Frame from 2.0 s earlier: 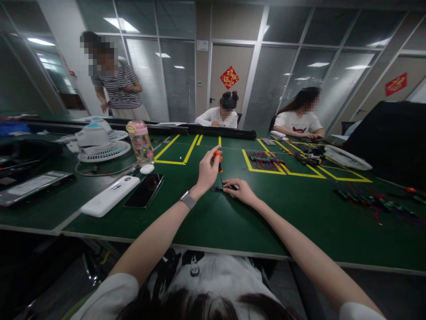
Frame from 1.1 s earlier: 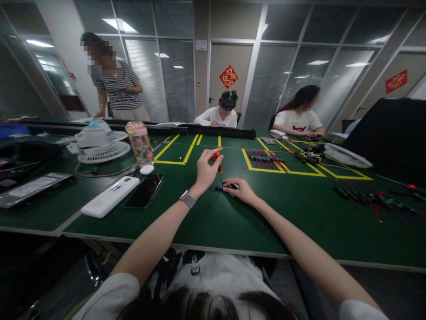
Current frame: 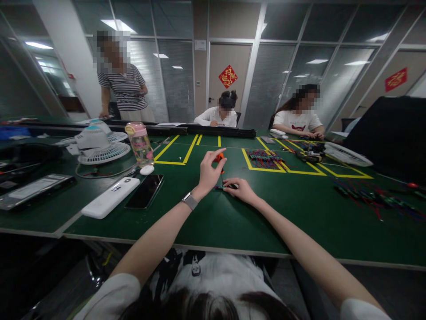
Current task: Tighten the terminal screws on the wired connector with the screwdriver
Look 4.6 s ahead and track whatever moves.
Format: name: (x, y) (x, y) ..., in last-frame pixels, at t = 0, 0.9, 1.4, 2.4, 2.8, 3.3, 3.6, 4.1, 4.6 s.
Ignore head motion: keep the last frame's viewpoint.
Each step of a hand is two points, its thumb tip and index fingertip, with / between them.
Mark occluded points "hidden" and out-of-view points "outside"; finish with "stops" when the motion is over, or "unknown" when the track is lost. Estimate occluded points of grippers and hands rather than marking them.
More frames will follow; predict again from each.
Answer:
left hand: (225, 158)/(226, 150) (221, 155)/(224, 149) (217, 154)/(222, 148) (221, 155)/(222, 148) (221, 155)/(223, 148) (218, 155)/(223, 147) (223, 157)/(225, 149) (219, 155)/(224, 146) (219, 155)/(223, 146)

